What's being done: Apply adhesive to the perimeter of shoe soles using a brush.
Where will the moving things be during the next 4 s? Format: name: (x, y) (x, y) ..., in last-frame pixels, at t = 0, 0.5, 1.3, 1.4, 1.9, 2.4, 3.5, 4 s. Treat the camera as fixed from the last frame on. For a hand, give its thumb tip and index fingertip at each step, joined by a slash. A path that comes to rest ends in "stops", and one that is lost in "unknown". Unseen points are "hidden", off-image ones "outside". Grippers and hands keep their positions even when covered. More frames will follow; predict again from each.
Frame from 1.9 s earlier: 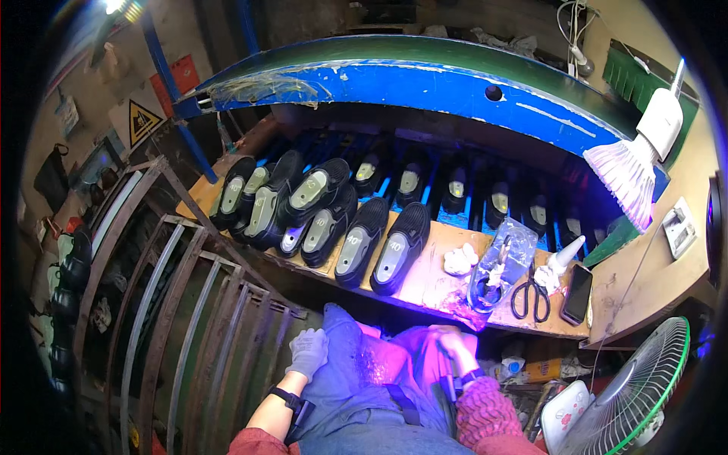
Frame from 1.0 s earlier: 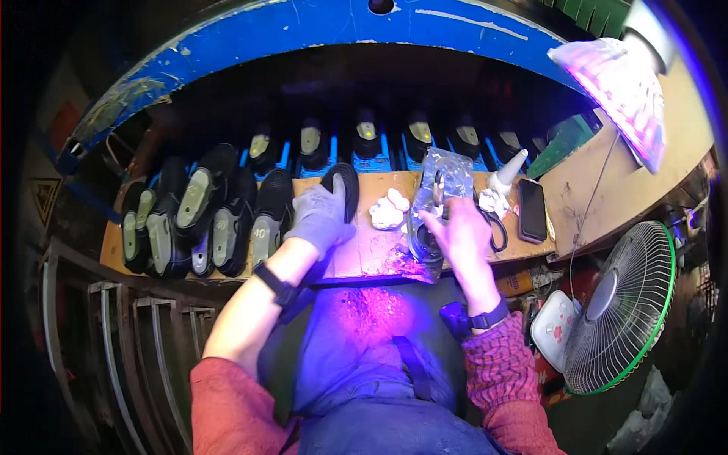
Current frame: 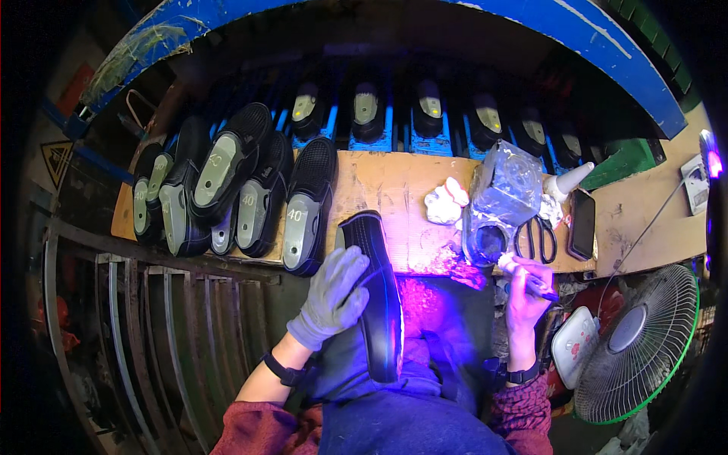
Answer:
glue brush: (523, 276) (425, 245) (440, 267) (450, 277) (432, 222) (469, 305) (473, 293) (468, 231)
left hand: (361, 290)/(365, 272) (363, 319)/(361, 279) (366, 309)/(362, 271) (367, 303)/(362, 269) (366, 293)/(367, 275) (361, 285)/(366, 280) (376, 349)/(385, 281) (382, 338)/(395, 279)
right hand: (517, 267)/(518, 264) (417, 224)/(425, 230) (432, 250)/(436, 255) (436, 269)/(438, 271) (431, 214)/(432, 214) (435, 305)/(449, 310) (452, 292)/(466, 283) (460, 217)/(462, 220)

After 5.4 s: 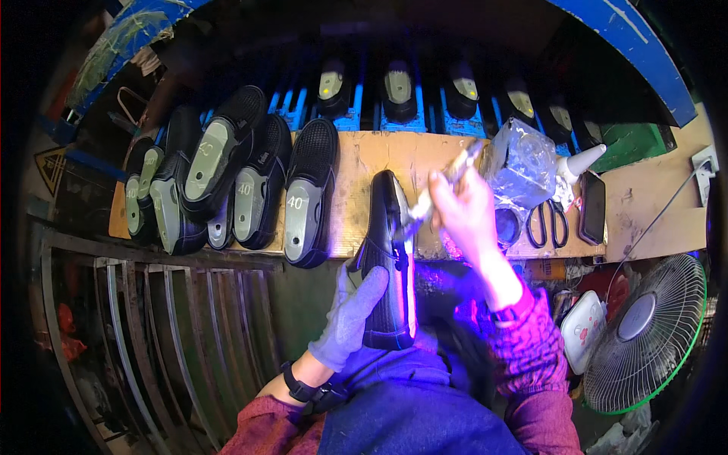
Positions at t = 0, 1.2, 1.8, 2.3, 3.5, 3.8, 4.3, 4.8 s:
glue brush: (438, 191) (418, 312) (462, 280) (498, 195) (530, 234) (561, 232) (546, 218) (523, 226)
black slip-on shoe on a last: (388, 259) (365, 241) (336, 258) (366, 251) (345, 158) (307, 36) hidden hidden
black slip-on shoe on a last: (309, 193) (309, 193) (309, 193) (309, 193) (309, 193) (309, 193) (309, 193) (342, 191)
left hand: (375, 272)/(375, 258) (399, 277)/(394, 245) (369, 273)/(365, 251) (359, 275)/(347, 242) (334, 139)/(357, 145) (331, 48)/(290, 44) (368, 53)/(344, 67) (348, 220)/(332, 169)
right hand: (430, 178)/(441, 186) (394, 332)/(419, 316) (431, 316)/(419, 299) (497, 172)/(492, 180) (544, 217)/(537, 224) (583, 212)/(574, 220) (561, 201)/(556, 204) (516, 223)/(519, 219)

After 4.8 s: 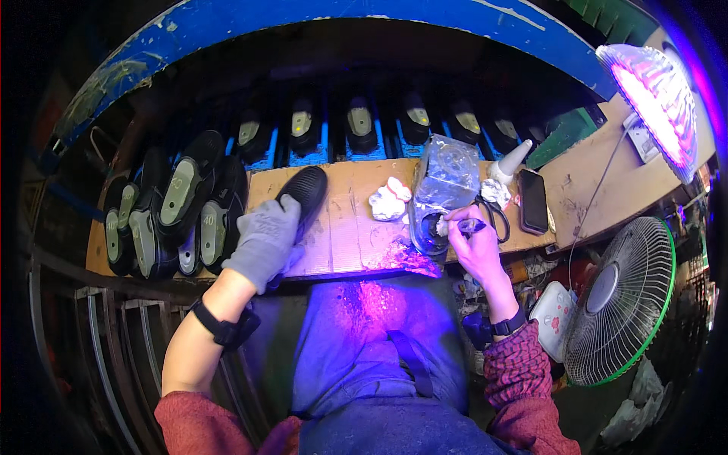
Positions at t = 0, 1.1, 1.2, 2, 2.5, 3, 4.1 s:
glue brush: (457, 226) (398, 230) (363, 219) (370, 251) (404, 271) (417, 347) (401, 249)
black slip-on shoe on a last: (290, 216) (321, 305) (322, 305) (322, 303) (326, 306) (317, 301) (318, 298)
left hand: (299, 243)/(281, 199) (331, 322)/(309, 284) (334, 329)/(313, 289) (334, 332)/(312, 290) (317, 302)/(314, 281) (323, 299)/(292, 251) (333, 332)/(343, 289)
right hand: (450, 225)/(452, 221) (404, 220)/(406, 226) (357, 213)/(362, 220) (359, 239)/(367, 246) (384, 268)/(393, 278) (387, 360)/(404, 339) (383, 246)/(392, 242)

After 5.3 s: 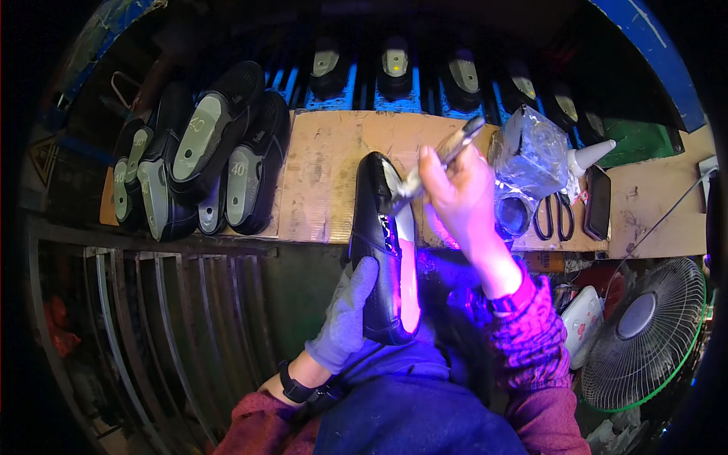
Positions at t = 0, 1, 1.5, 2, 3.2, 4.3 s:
glue brush: (435, 166) (428, 298) (466, 311) (510, 185) (543, 243) (548, 211)
black slip-on shoe on a last: (383, 248) (379, 238) (346, 249) (369, 245) (338, 148) hidden
black slip-on shoe on a last: (213, 129) (213, 129) (213, 129) (213, 129) (213, 129) (233, 107)
left hand: (365, 262)/(390, 254) (367, 268)/(383, 241) (397, 291)/(386, 245) (360, 261)/(373, 250) (337, 153)/(349, 154) (256, 119)/(222, 67)
right hand: (419, 166)/(435, 179) (397, 317)/(423, 310) (441, 338)/(429, 327) (514, 161)/(508, 167) (562, 222)/(552, 230) (551, 204)/(549, 205)

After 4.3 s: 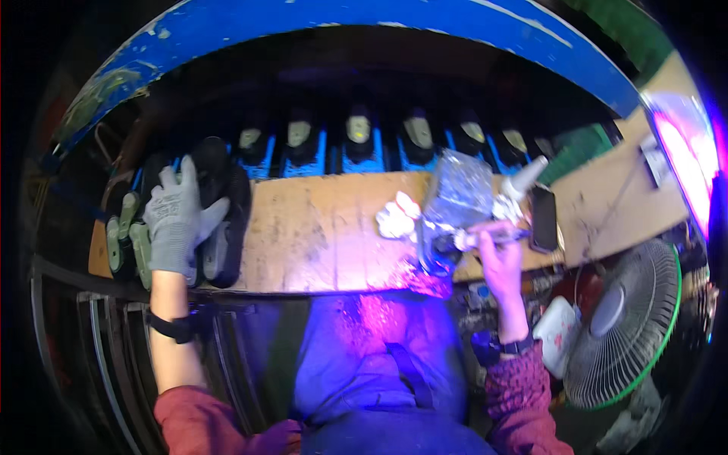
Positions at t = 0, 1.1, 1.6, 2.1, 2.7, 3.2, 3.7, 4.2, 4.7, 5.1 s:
glue brush: (480, 239) (472, 235) (469, 231) (473, 240) (484, 240) (480, 239) (458, 231) (482, 266) (364, 245) (359, 238)
black slip-on shoe on a last: (202, 182) (302, 237) (302, 237) (297, 224) (326, 179) (309, 170) (308, 277) (330, 316) (329, 324) (329, 324)
left hand: (221, 192)/(192, 148) (395, 337)/(434, 312) (414, 348)/(454, 317) (307, 251)/(296, 182) (348, 189)/(286, 132) (348, 221)/(290, 156) (302, 269)/(286, 231) (321, 312)/(315, 293) (326, 341)/(316, 304) (327, 342)/(315, 304)
right hand: (482, 232)/(481, 233) (461, 232)/(465, 233) (460, 232)/(464, 233) (461, 239)/(466, 238) (478, 234)/(478, 238) (473, 235)/(476, 239) (451, 229)/(467, 223) (482, 256)/(475, 260) (353, 229)/(361, 238) (347, 228)/(354, 237)

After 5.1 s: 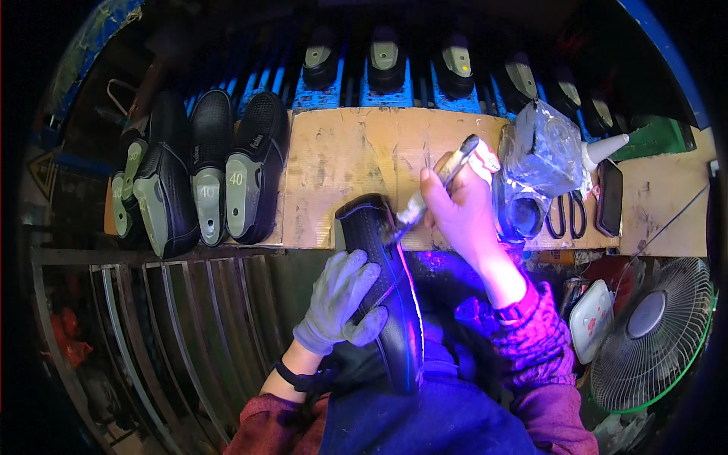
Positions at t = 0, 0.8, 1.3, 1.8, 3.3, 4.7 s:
glue brush: (432, 190) (512, 311) (556, 398) (569, 275) (565, 224) (426, 379)
black slip-on shoe on a last: (384, 291) (392, 295) (403, 301) (413, 316) (386, 259) (367, 200)
left hand: (379, 311)/(370, 267) (375, 279)/(383, 279) (378, 308)/(389, 241) (404, 383)/(407, 278) (349, 272)/(375, 259) (386, 294)/(376, 242)
right hand: (419, 176)/(425, 188) (499, 304)/(500, 311) (540, 415)/(543, 393) (593, 254)/(581, 251) (562, 216)/(560, 221) (406, 393)/(437, 376)

